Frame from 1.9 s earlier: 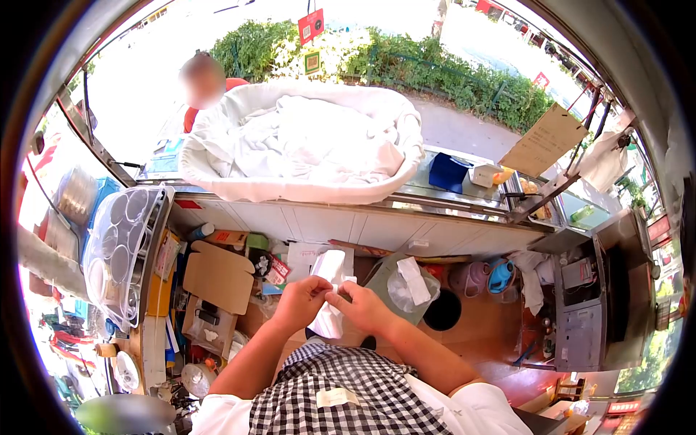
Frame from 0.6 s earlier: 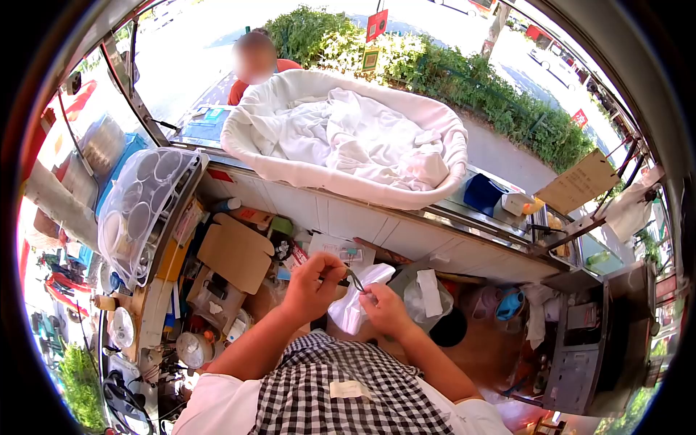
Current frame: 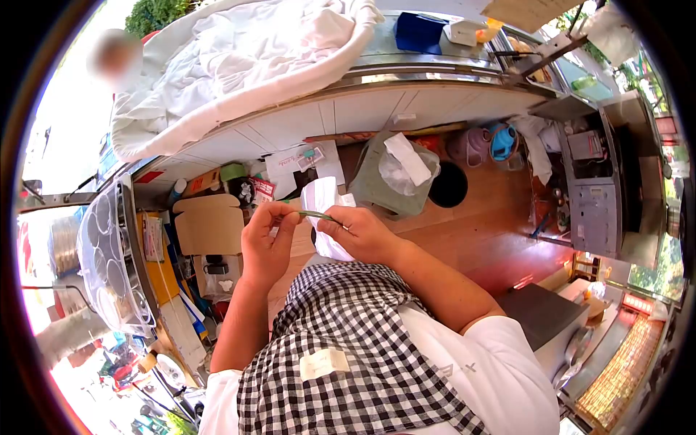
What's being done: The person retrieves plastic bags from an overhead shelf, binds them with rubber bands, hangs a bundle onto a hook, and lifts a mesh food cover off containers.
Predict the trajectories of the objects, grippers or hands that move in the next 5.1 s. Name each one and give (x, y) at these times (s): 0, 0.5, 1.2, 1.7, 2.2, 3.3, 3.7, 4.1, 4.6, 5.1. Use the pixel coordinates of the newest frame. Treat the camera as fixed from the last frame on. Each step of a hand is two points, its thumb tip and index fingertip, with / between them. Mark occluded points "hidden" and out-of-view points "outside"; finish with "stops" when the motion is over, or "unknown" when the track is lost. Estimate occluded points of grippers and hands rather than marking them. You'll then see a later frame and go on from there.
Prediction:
white plastic bag bundle: (326, 217) (408, 197) (458, 224) (441, 222) (452, 216) (424, 237) (425, 231) (432, 198) (468, 209) (460, 238)
green wire hook: (315, 215) (393, 196) (477, 222) (464, 226) (466, 214) (448, 183) (428, 192) (439, 214) (478, 230) (511, 224)
folded white plastic bag bundle: (408, 159) (408, 159) (408, 159) (412, 158) (413, 154) (425, 164) (405, 181) (412, 216) (447, 240) (475, 220)
left hand: (291, 216)/(290, 212) (369, 199)/(366, 198) (414, 161)/(412, 162) (412, 162)/(404, 164) (405, 155)/(404, 152) (410, 174)/(413, 168) (400, 178)/(397, 175) (388, 151)/(387, 149) (411, 169)/(407, 170) (472, 190)/(476, 197)
right hand: (323, 225)/(328, 228) (404, 203)/(400, 213) (474, 230)/(466, 237) (461, 232)/(453, 239) (462, 222)/(454, 230) (425, 183)/(424, 171) (409, 201)/(408, 188) (418, 229)/(411, 217) (459, 248)/(445, 232) (490, 235)/(477, 217)

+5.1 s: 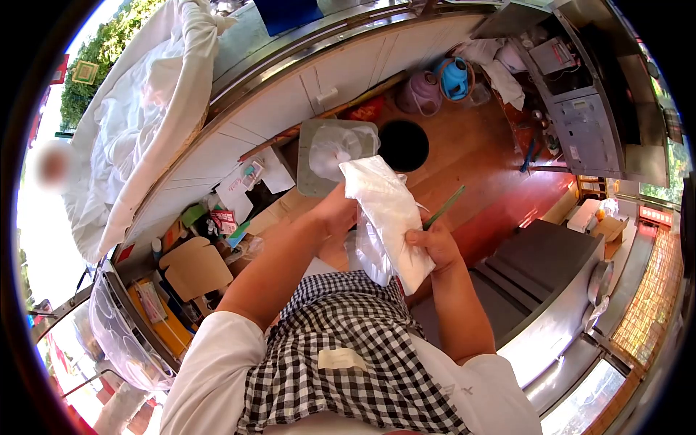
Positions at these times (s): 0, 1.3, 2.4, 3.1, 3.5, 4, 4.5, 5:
white plastic bag bundle: (370, 250) (327, 246) (380, 238) (385, 200) (305, 277) (275, 231) (282, 319) (285, 289)
green wire hook: (443, 209) (412, 178) (452, 196) (374, 204) (305, 231) (266, 223) (285, 211) (280, 209)
folded white plastic bag bundle: (387, 220) (357, 211) (410, 205) (329, 199) (271, 235) (243, 257) (246, 251) (246, 246)
left hand: (376, 180)/(392, 181) (354, 194)/(367, 184) (329, 167)/(328, 162) (309, 191)/(323, 182) (264, 237)/(270, 199) (245, 282)/(246, 225) (218, 252)/(229, 221) (228, 252)/(228, 238)
right hand: (410, 237)/(393, 211) (386, 231)/(358, 206) (425, 219)/(407, 196) (338, 219)/(330, 199) (274, 243)/(267, 232) (243, 242)/(241, 240) (261, 234)/(259, 241) (256, 228)/(250, 235)

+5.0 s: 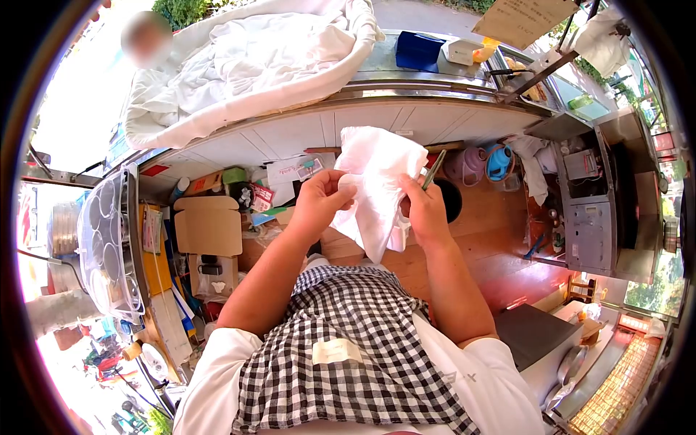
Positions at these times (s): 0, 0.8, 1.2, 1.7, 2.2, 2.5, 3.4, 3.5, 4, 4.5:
white plastic bag bundle: (398, 232) (394, 243) (382, 240) (383, 228) (389, 231) (379, 232) (379, 229) (380, 227) (366, 237) (340, 245)
green wire hook: (433, 171) (419, 174) (380, 188) (370, 189) (359, 194) (360, 200) (357, 197) (357, 198) (342, 206) (326, 213)
folded white plastic bag bundle: (375, 189) (370, 196) (346, 202) (348, 196) (342, 189) (348, 195) (344, 193) (343, 193) (327, 194) (294, 215)
left hand: (354, 188)/(351, 181) (339, 188)/(343, 189) (347, 198)/(350, 202) (347, 192)/(349, 198) (345, 192)/(346, 195) (347, 194)/(347, 196) (342, 191)/(343, 192) (341, 192)/(342, 193) (333, 199)/(334, 198) (309, 205)/(316, 203)
right hand: (406, 176)/(393, 181) (401, 178)/(396, 180) (354, 203)/(359, 203) (365, 195)/(375, 200) (376, 203)/(390, 218) (372, 207)/(381, 221) (372, 204)/(383, 218) (371, 204)/(383, 217) (355, 209)/(371, 221) (333, 211)/(349, 224)

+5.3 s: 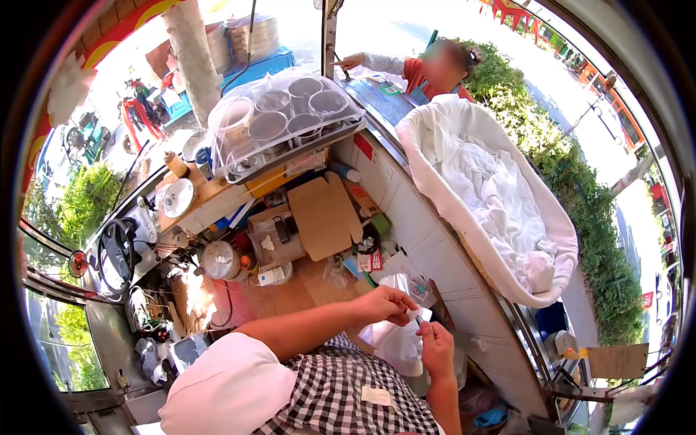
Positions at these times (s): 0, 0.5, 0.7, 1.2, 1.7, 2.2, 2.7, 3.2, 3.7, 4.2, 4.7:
white plastic bag bundle: (403, 346) (382, 304) (382, 303) (404, 308) (402, 308) (399, 316) (395, 308) (401, 308) (417, 306) (424, 304) (404, 302)
green wire hook: (419, 320) (392, 278) (390, 275) (401, 282) (405, 281) (408, 292) (413, 287) (427, 292) (441, 283) (438, 286) (438, 288)
folded white plastic bag bundle: (387, 310) (372, 252) (366, 256) (382, 273) (385, 275) (391, 280) (399, 268) hidden hidden hidden hidden
left hand: (405, 311)/(414, 310) (385, 271)/(388, 268) (385, 269)/(388, 265) (396, 280)/(397, 275) (400, 279)/(399, 277) (399, 283)/(401, 278) (414, 286)/(418, 279) (430, 278)/(435, 269) (434, 270)/(436, 263) (434, 264)/(428, 265) (445, 271)/(441, 272)
right hand: (425, 324)/(420, 333) (398, 281)/(393, 287) (395, 280)/(390, 285) (406, 282)/(401, 287) (408, 281)/(405, 281) (393, 295)/(400, 273) (406, 291)/(409, 285) (414, 288)/(413, 284) (436, 295)/(431, 292) (438, 300)/(439, 298) (433, 296)/(429, 295)

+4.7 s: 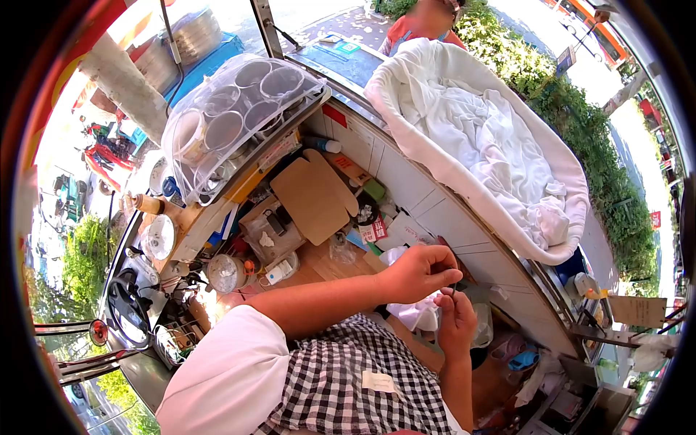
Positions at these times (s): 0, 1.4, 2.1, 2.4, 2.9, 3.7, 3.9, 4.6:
white plastic bag bundle: (416, 307) (505, 348) (524, 347) (525, 341) (536, 365) (527, 376) (517, 385) (494, 390)
green wire hook: (451, 289) (517, 343) (548, 357) (556, 351) (560, 335) (555, 345) (547, 354) (517, 359)
left hand: (457, 276)/(452, 275) (500, 326)/(495, 328) (485, 314)/(481, 311) (477, 303)/(472, 299) (560, 340)/(556, 338) (550, 351)/(544, 358) (544, 359)/(536, 367) (515, 366)/(507, 371)
right hand: (447, 296)/(442, 293) (515, 357)/(511, 355) (541, 364)/(534, 361) (548, 359)/(541, 354) (554, 346)/(551, 340) unknown

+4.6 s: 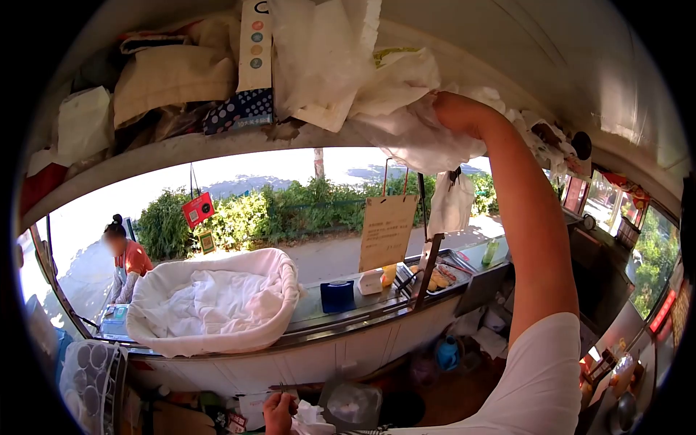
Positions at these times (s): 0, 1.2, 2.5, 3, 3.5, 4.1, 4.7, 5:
white plastic bag bundle: (310, 419) (307, 423) (319, 405) (307, 426) (235, 410) (221, 411) (241, 401) (274, 404)
green wire hook: (282, 388) (282, 385) (297, 373) hidden hidden (252, 385) (259, 368) (281, 369)
thick white plastic bag bundle: hidden hidden (502, 284) (316, 368) (261, 368) (260, 376) (285, 396) (298, 402)
left hand: (287, 393)/(295, 401) (286, 390)/(292, 396) (299, 379)/(305, 386) (326, 387)/(321, 375) (262, 375)/(267, 374) (257, 384)/(257, 377) (262, 367)/(260, 366) (286, 368)/(288, 371)
right hand: (432, 116)/(422, 108) (420, 109)/(418, 106) (566, 279)/(558, 257) (324, 338)/(325, 330) (274, 380)/(278, 378) (270, 388)/(273, 380) (294, 407)/(296, 402) (299, 409)/(299, 408)

